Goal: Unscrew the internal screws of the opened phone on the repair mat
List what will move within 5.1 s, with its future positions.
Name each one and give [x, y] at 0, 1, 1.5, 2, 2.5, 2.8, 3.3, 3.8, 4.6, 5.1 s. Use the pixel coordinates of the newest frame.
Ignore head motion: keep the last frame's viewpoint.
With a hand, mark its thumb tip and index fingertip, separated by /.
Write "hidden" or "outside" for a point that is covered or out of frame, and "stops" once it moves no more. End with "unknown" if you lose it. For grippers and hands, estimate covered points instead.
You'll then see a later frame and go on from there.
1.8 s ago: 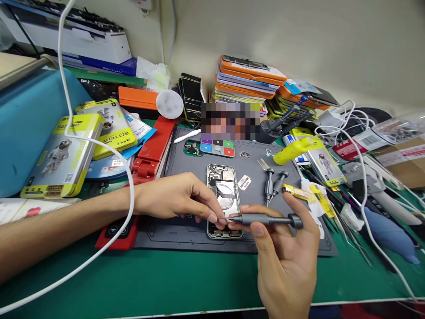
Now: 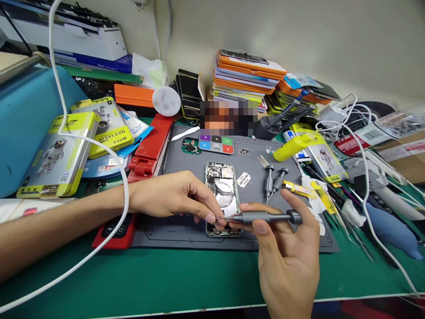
grey precision screwdriver: [264, 217] [263, 217] [263, 216] [266, 217] [267, 219] [266, 218] [272, 218] [274, 223] [276, 224] [272, 222]
left hand: [218, 222]/[227, 227] [218, 222]/[227, 228] [218, 221]/[227, 227] [221, 218]/[227, 224] [222, 215]/[224, 222] [224, 209]/[223, 220] [222, 200]/[223, 217] [221, 219]/[225, 220] [220, 216]/[232, 220] [219, 215]/[229, 221]
right hand: [260, 214]/[282, 192] [261, 213]/[281, 190] [261, 212]/[280, 189] [262, 215]/[290, 192] [256, 218]/[288, 196] [255, 219]/[291, 198] [263, 218]/[298, 199] [264, 220]/[295, 213] [269, 223]/[304, 206] [263, 223]/[296, 204]

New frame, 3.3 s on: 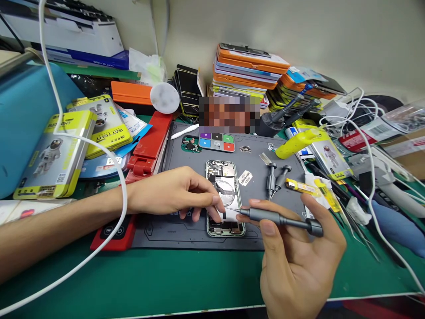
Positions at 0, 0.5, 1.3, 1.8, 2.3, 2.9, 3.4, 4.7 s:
grey precision screwdriver: [276, 218] [278, 224] [281, 225] [276, 223] [276, 222] [273, 222] [271, 220] [235, 238]
left hand: [223, 200]/[224, 217] [223, 220]/[226, 220] [221, 217]/[234, 220] [220, 215]/[230, 222] [222, 215]/[234, 224] [221, 225]/[238, 232] [221, 226]/[237, 233] [220, 186]/[228, 193]
right hand: [266, 219]/[304, 198] [267, 221]/[301, 213] [273, 224]/[310, 207] [266, 224]/[302, 204] [266, 222]/[300, 202] [272, 220]/[297, 196] [272, 218]/[294, 193] [236, 260]/[246, 217]

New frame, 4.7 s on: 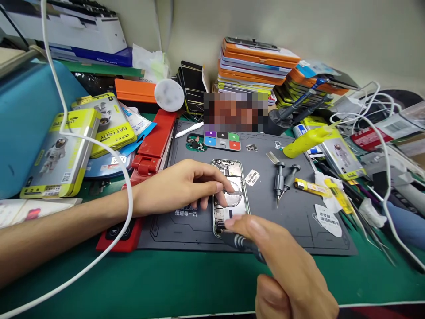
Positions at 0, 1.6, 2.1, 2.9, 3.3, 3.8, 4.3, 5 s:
grey precision screwdriver: [247, 244] hidden [297, 228] [293, 219] [290, 218] [290, 217] [287, 215] [283, 212]
left hand: [227, 187]/[236, 194] [243, 216]/[227, 215] [238, 213]/[236, 217] [236, 217]/[239, 214] [235, 216]/[234, 213] [235, 206]/[239, 213] [233, 205]/[240, 210] [233, 209]/[241, 214]

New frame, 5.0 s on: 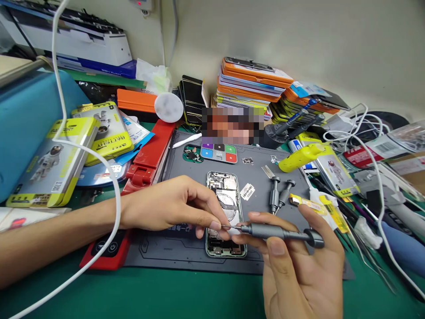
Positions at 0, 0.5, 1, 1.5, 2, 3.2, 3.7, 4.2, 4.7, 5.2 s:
grey precision screwdriver: [276, 232] [275, 231] [276, 232] [273, 232] [287, 252] [246, 264] [235, 264] outside [322, 237] [323, 240]
opened phone with exposed internals: [225, 214] [225, 214] [225, 214] [225, 214] [225, 214] [225, 214] [225, 214] [229, 217] [207, 202] [199, 205]
left hand: [225, 226]/[233, 232] [226, 229]/[232, 234] [227, 243]/[237, 238] [228, 241]/[231, 237] [228, 194]/[228, 205] [219, 189]/[227, 200] [225, 189]/[226, 201] [226, 229]/[245, 225] [237, 285]/[234, 265] [203, 218]/[207, 191]
right hand: [276, 230]/[299, 207] [276, 228]/[296, 204] [283, 229]/[298, 203] [276, 232]/[292, 202] [280, 244]/[333, 221] [237, 294]/[248, 262] [248, 272]/[244, 252] [349, 289]/outside [305, 240]/[370, 225] [308, 242]/[351, 223]

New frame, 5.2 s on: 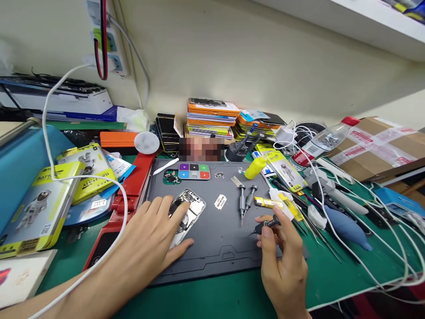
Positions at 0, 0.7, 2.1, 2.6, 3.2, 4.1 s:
grey precision screwdriver: [267, 226] [261, 227] [225, 234] [231, 235] [239, 230] [236, 230]
opened phone with exposed internals: [179, 220] [193, 239] stops
left hand: [183, 231]/[184, 207] [185, 249]/[201, 236] [199, 237]/[202, 236] [211, 240]/[208, 243] [207, 235]/[207, 241] [204, 234]/[192, 251]
right hand: [262, 230]/[277, 208] [252, 231]/[281, 207] [233, 249]/[229, 218] [228, 243]/[243, 219] [232, 240]/[247, 213] [231, 240]/[246, 214]

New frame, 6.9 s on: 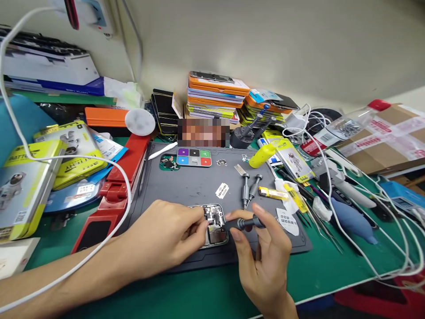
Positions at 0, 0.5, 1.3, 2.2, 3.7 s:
grey precision screwdriver: [244, 224] [239, 224] [232, 228] [246, 228] [242, 219]
left hand: [201, 224]/[188, 237] [201, 222]/[190, 237] [204, 224]/[194, 238] [211, 230]/[211, 232] [213, 251]/[205, 259]
right hand: [235, 229]/[254, 207] [235, 230]/[253, 207] [236, 240]/[238, 213] [234, 230]/[266, 208] [232, 226]/[253, 203]

